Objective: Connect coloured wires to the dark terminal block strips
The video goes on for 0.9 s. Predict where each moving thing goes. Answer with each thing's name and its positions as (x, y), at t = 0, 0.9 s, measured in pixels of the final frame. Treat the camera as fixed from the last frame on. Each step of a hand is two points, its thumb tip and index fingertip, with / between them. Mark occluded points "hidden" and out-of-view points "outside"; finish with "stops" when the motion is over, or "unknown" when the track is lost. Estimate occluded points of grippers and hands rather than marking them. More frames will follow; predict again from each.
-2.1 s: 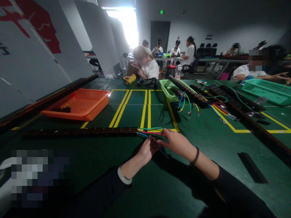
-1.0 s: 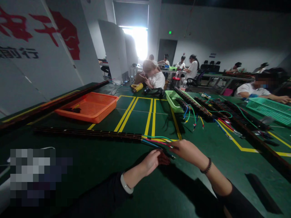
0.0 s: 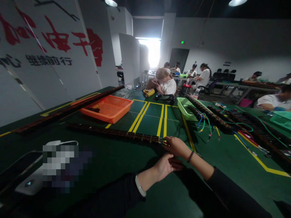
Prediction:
dark terminal strip with blue, red, yellow and green wires: (116, 134) (123, 136)
left hand: (173, 156)/(178, 156) (172, 158)/(172, 150)
right hand: (164, 145)/(164, 142) (148, 153)/(147, 134)

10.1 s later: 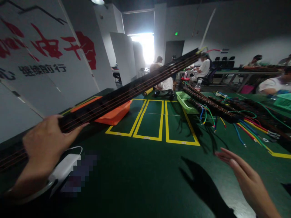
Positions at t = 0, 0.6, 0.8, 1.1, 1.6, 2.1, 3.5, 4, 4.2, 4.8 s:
dark terminal strip with coloured wires and white cable tie: (116, 98) (182, 157) (180, 163) (165, 160) (139, 151) (128, 148) (108, 138) (109, 137) stops
left hand: (84, 125)/(62, 117) (125, 158)/(121, 145) (125, 155)/(123, 141) (117, 148)/(116, 136) (99, 140)/(99, 130) (133, 147)/(136, 136) (135, 148)/(132, 141) (174, 153)/(177, 160) (175, 151)/(176, 155) (175, 151)/(177, 154)
right hand: (229, 162)/(221, 151) outside (261, 185)/(242, 167) (205, 174)/(196, 172) (164, 156)/(161, 159) (147, 172)/(139, 179) (172, 157)/(172, 156) (174, 156)/(176, 160) (174, 159)/(173, 158) (181, 164)/(175, 156)

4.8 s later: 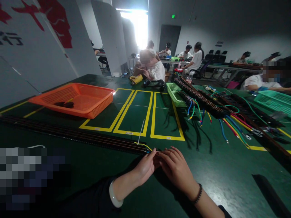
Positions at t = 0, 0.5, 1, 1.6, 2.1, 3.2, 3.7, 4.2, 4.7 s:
left hand: (157, 149)/(160, 152) (157, 151)/(160, 154) (158, 150)/(162, 155) (158, 151)/(161, 156) (159, 150)/(162, 156) (157, 150)/(162, 157) (165, 158)/(166, 175) (165, 159)/(166, 175) (164, 158)/(165, 170)
right hand: (162, 163)/(156, 154) (165, 164)/(166, 165) (172, 154)/(168, 152) (168, 175)/(166, 160) (172, 157)/(168, 153) (169, 178)/(163, 163) (174, 169)/(167, 171) (180, 157)/(175, 152) (158, 152)/(158, 155)

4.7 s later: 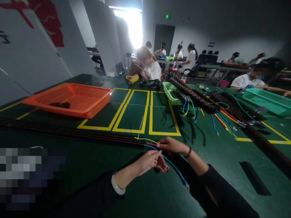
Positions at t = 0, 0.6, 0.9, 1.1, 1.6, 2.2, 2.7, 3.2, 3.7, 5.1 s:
left hand: (163, 151)/(164, 161) (159, 147)/(167, 162) (155, 143)/(161, 147) (154, 143)/(156, 145) (155, 144)/(158, 146) (152, 140)/(155, 141) (154, 142)/(156, 144) (154, 142)/(156, 143) (152, 141)/(157, 146) (158, 144)/(161, 153)
right hand: (157, 146)/(157, 150) (157, 150)/(157, 151) (156, 147)/(158, 149) (156, 148)/(154, 146) (160, 148)/(162, 148) (161, 143)/(162, 144) (161, 142)/(159, 140) (161, 147)/(162, 147) (161, 141)/(163, 143) (167, 151)/(163, 150)

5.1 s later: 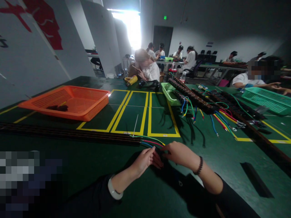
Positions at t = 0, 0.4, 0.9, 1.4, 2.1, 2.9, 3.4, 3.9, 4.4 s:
left hand: (156, 147)/(159, 156) (156, 147)/(159, 157) (157, 147)/(159, 157) (155, 146)/(159, 155) (153, 146)/(154, 148) (155, 148)/(154, 150) (155, 147)/(158, 148) (154, 145)/(156, 149) (154, 145)/(156, 150)
right hand: (165, 153)/(161, 152) (159, 140)/(155, 138) (155, 144)/(155, 147) (154, 146)/(156, 150) (154, 154)/(153, 152) (155, 156)/(154, 152) (158, 158)/(156, 155) (163, 146)/(164, 148) (160, 140)/(163, 141)

